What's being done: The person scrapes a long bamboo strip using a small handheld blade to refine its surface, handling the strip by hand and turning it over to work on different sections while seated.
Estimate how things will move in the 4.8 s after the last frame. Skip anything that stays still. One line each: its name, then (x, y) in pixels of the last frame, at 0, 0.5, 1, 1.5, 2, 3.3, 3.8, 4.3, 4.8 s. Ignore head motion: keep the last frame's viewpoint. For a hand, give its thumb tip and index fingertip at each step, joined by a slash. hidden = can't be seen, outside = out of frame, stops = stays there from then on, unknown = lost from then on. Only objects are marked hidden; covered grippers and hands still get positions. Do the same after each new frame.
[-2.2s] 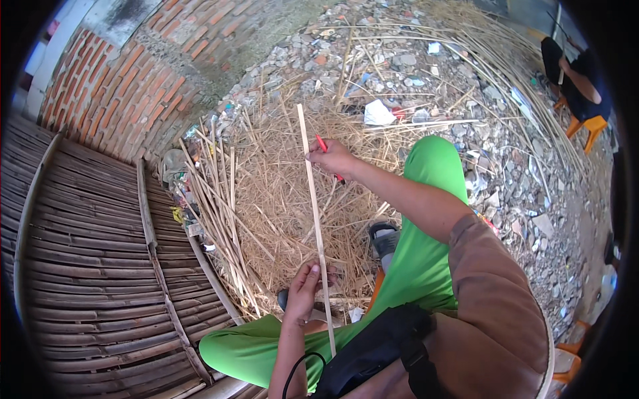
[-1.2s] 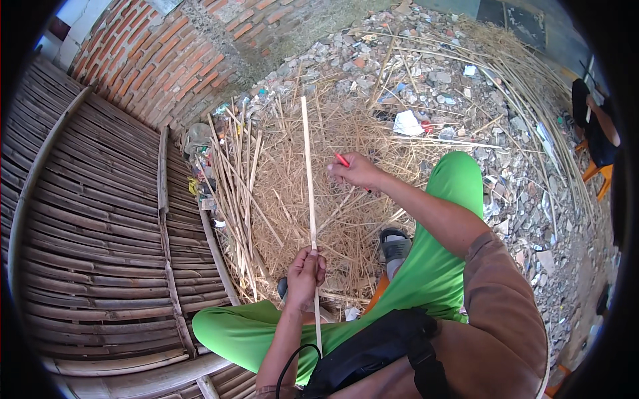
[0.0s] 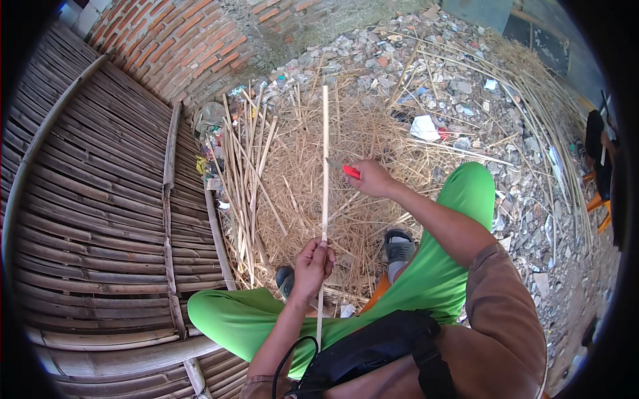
long pale bamboo strip: (326, 209) (317, 211) (315, 211) (312, 214) (310, 218) stops
small red-handled knife: (351, 172) (348, 168) (333, 192) (329, 195) (328, 208) (325, 223) (327, 207) (324, 223) (324, 224)
left hand: (323, 244)/(331, 244) (314, 242)/(323, 238) (313, 240)/(318, 241) (311, 241)/(319, 243) (310, 241)/(319, 242) (311, 243)/(318, 247) stops
right hand: (349, 179)/(352, 178) (342, 171)/(351, 170) (331, 200)/(333, 195) (329, 201)/(329, 195) (327, 212)/(326, 206) (325, 225)/(328, 219) (326, 215)/(332, 212) (324, 230)/(331, 225) (324, 227)/(330, 222)

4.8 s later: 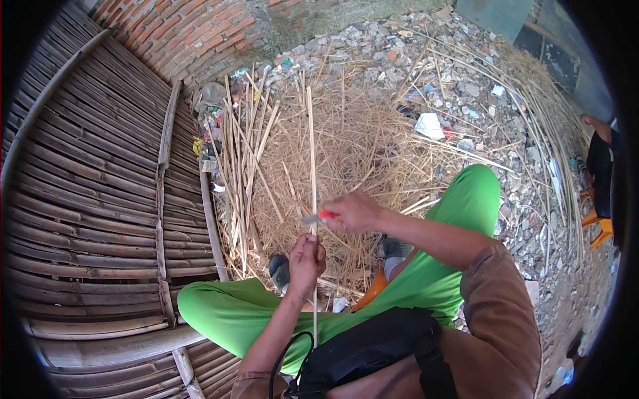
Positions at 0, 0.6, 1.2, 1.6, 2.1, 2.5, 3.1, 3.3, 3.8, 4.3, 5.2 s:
long pale bamboo strip: (315, 208) (318, 208) (312, 206) (314, 205) (319, 212) (338, 212) (315, 212) (310, 214) (272, 214) (121, 163) (271, 216)
small red-handled knife: (326, 214) (336, 191) (328, 193) (327, 208) (334, 180) (358, 112) (327, 186) (325, 188) (349, 140) (354, 137) (329, 173)
left hand: (312, 237)/(320, 241) (315, 240)/(324, 243) (310, 235)/(319, 240) (313, 239)/(321, 244) (317, 245)/(325, 249) (330, 259)/(337, 264) (314, 239)/(319, 243) (311, 242)/(316, 245) (272, 230)/(277, 233) (147, 169)/(156, 161) (270, 234)/(273, 226)
right hand: (326, 217)/(333, 213) (333, 196)/(339, 194) (326, 204)/(337, 198) (327, 208)/(338, 203) (332, 182)/(342, 180) (354, 117)/(362, 118) (325, 192)/(339, 189) (322, 198)/(331, 195) (344, 145)/(353, 148) (353, 139)/(361, 150) (327, 177)/(335, 182)

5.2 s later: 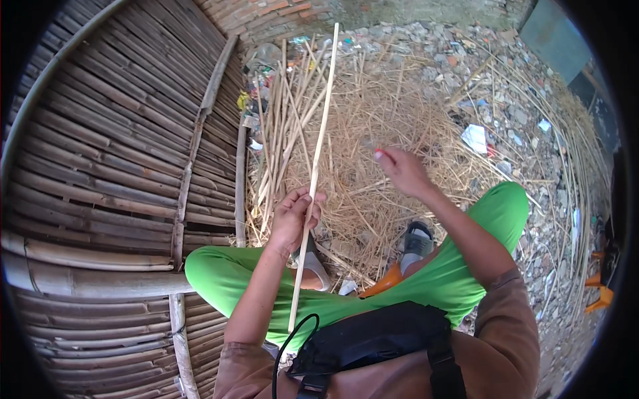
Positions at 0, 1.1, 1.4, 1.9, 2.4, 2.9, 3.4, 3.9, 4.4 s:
long pale bamboo strip: (315, 180) (344, 211) (348, 213) (353, 211) (359, 213) (356, 214) (359, 212) (353, 208) (357, 205)
small red-handled knife: (380, 153) (358, 197) (364, 187) (374, 178) (388, 168) (379, 170) (396, 160) (379, 174) (380, 174)
left hand: (309, 197)/(313, 190) (341, 208)/(342, 210) (350, 200)/(350, 197) (359, 189)/(360, 188) (364, 194)/(364, 191) (361, 194)/(361, 191) (363, 200)/(364, 195) (355, 199)/(357, 194) (359, 197)/(361, 197)
right hand: (379, 156)/(384, 164) (358, 201)/(364, 201) (367, 190)/(372, 189) (376, 181)/(381, 183) (390, 171)/(398, 177) (381, 175)/(384, 176) (395, 166)/(400, 172) (380, 176)/(386, 178) (383, 178)/(389, 180)

